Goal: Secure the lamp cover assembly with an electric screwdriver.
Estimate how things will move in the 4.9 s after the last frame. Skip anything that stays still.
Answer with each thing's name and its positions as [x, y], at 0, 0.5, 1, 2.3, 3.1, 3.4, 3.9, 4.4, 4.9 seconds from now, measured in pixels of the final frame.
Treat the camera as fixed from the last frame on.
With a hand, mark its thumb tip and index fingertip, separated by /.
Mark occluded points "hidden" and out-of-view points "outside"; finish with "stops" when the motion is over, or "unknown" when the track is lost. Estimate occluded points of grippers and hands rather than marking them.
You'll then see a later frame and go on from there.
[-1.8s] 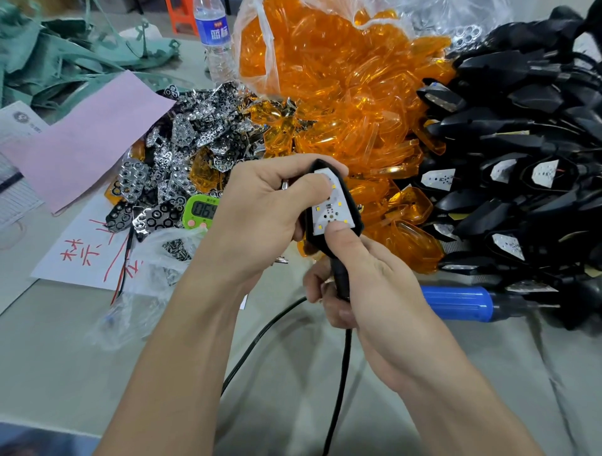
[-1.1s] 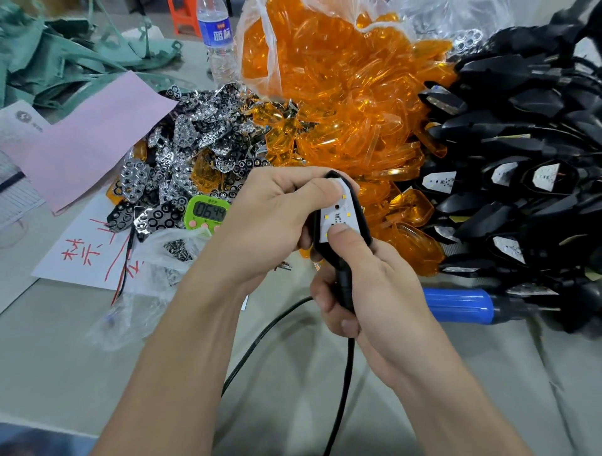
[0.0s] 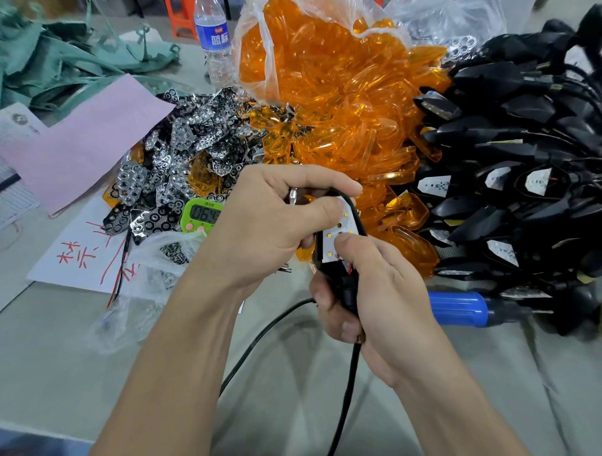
black lamp housing with LED board and cable: [340, 237] [340, 237] [341, 239] [348, 246] [345, 242] [342, 243] stops
chrome multi-hole reflector: [293, 196] [293, 196] [294, 199] [329, 236] [345, 229] [341, 231] [339, 228] [337, 222] [321, 232]
left hand: [339, 204]/[362, 193] [333, 203]/[359, 192] [333, 207]/[360, 193] [336, 239]/[320, 200] [346, 225]/[352, 174] [335, 227]/[352, 165] [351, 239]/[358, 178] [354, 237]/[358, 180] [323, 208]/[332, 201]
right hand: [336, 239]/[326, 261] [332, 233]/[323, 258] [337, 239]/[321, 259] [354, 216]/[325, 258] [394, 203]/[319, 253] [381, 206]/[317, 249] [383, 212]/[326, 258] [359, 202]/[326, 248] [322, 219]/[319, 254]

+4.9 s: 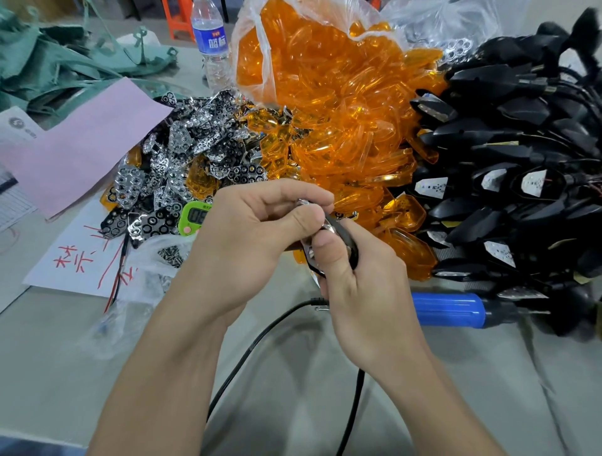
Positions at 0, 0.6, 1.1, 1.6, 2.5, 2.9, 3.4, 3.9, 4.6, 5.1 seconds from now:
black lamp housing with LED board and cable: [337, 243] [339, 241] [343, 244] [343, 229] [331, 245] [332, 245] [329, 247] [331, 247] stops
chrome multi-hole reflector: [318, 235] [329, 237] [334, 243] [333, 218] [319, 236] [321, 236] [323, 235] [325, 237] [324, 240] [324, 242]
left hand: [320, 211]/[328, 204] [323, 199]/[328, 171] [325, 202]/[330, 172] [314, 207]/[336, 171] [312, 195]/[325, 190] [317, 187]/[330, 180] [315, 186]/[325, 182] [320, 189]/[331, 186] [320, 202]/[324, 184] [322, 197]/[328, 183]
right hand: [318, 222]/[316, 258] [311, 250]/[330, 257] [311, 247]/[331, 256] [317, 232]/[329, 246] [368, 205]/[309, 249] [367, 202]/[305, 253] [360, 203]/[304, 254] [366, 205]/[309, 254] [361, 207]/[315, 258] [361, 203]/[305, 260]

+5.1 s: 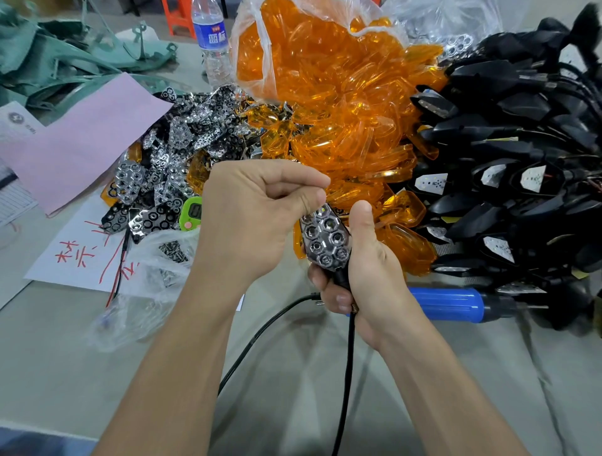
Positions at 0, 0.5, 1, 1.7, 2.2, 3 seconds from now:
black lamp housing with LED board and cable: [330, 245] [326, 240] [319, 233] [311, 230] [310, 233] [329, 225]
chrome multi-hole reflector: [325, 236] [321, 233] [317, 227] [306, 223] [296, 227] [327, 217]
left hand: [324, 192]/[330, 176] [321, 186]/[313, 141] [319, 198]/[326, 184] [307, 197]/[313, 193] [319, 226]/[314, 209] [323, 217]/[343, 201]
right hand: [362, 197]/[307, 253] [318, 219]/[312, 246] [316, 219]/[307, 242] [309, 230]/[298, 251] [303, 227]/[289, 228] [335, 225]/[321, 243]

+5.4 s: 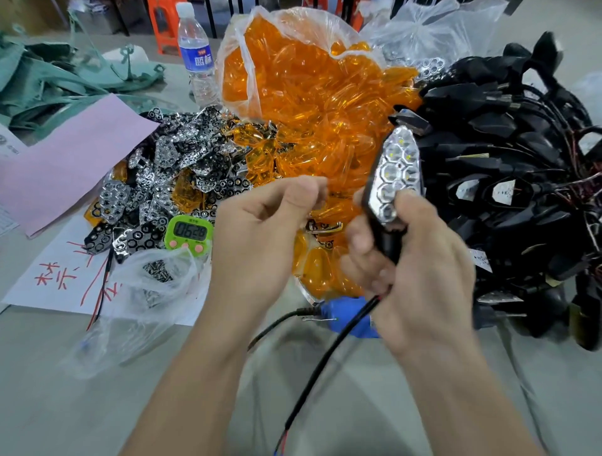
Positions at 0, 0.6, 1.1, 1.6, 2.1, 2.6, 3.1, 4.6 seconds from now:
black lamp housing with LED board and cable: [391, 188] [392, 244] [371, 262] [376, 264] [379, 260] [360, 250] [362, 252] [318, 278]
chrome multi-hole reflector: [396, 175] [393, 237] [371, 254] [376, 257] [378, 252] [360, 243] [362, 245] [314, 272]
orange lens cover with chrome strip: hidden hidden hidden hidden hidden [285, 237] [285, 237] [291, 250]
left hand: [317, 183]/[329, 182] [311, 230]/[318, 211] [296, 292]/[311, 287] [304, 237]/[304, 203] [318, 245]/[324, 235] [282, 215]/[293, 191] [234, 219]/[257, 197] [285, 231]/[300, 209]
right hand: [391, 196]/[360, 216] [396, 247]/[372, 254] [372, 262]/[352, 276] [377, 266]/[359, 283] [380, 262]/[360, 278] [362, 252]/[341, 266] [366, 253]/[345, 269] [339, 237]/[291, 277]

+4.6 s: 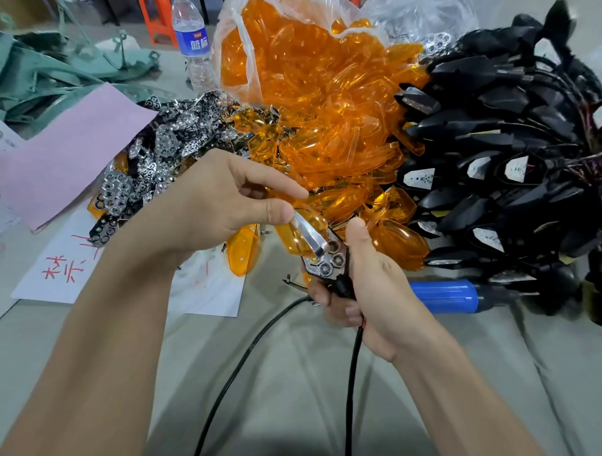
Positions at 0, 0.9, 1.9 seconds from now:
black lamp housing with LED board and cable: [329, 261] [327, 267] [341, 239]
orange lens cover with chrome strip: [303, 232] [320, 255] [352, 230]
left hand: [296, 213]/[310, 190] [313, 234]/[319, 213] [330, 210]/[338, 184]
right hand: [350, 218]/[302, 261] [345, 222]/[306, 271] [354, 216]/[317, 252]

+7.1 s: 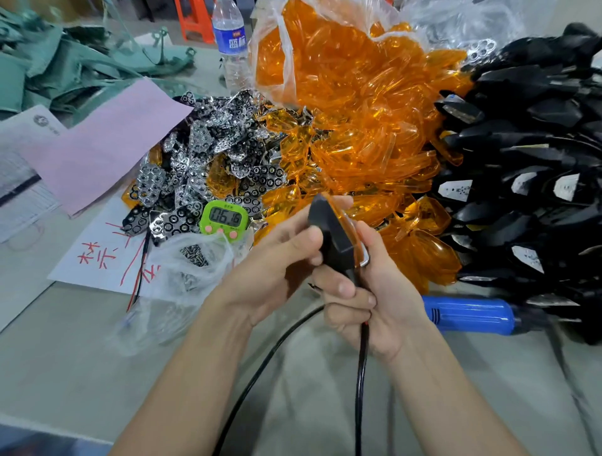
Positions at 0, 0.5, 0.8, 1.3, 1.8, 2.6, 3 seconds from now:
black lamp housing with LED board and cable: [331, 235] [336, 221] [287, 206] [190, 177] [163, 175] [308, 200] [319, 205]
orange lens cover with chrome strip: [351, 235] [352, 216] hidden hidden hidden hidden hidden
right hand: [346, 218]/[310, 256] [360, 204]/[311, 250] [343, 228]/[330, 237] [265, 244]/[247, 243] [200, 246]/[191, 245] [337, 206]/[334, 197] [339, 208]/[339, 202]

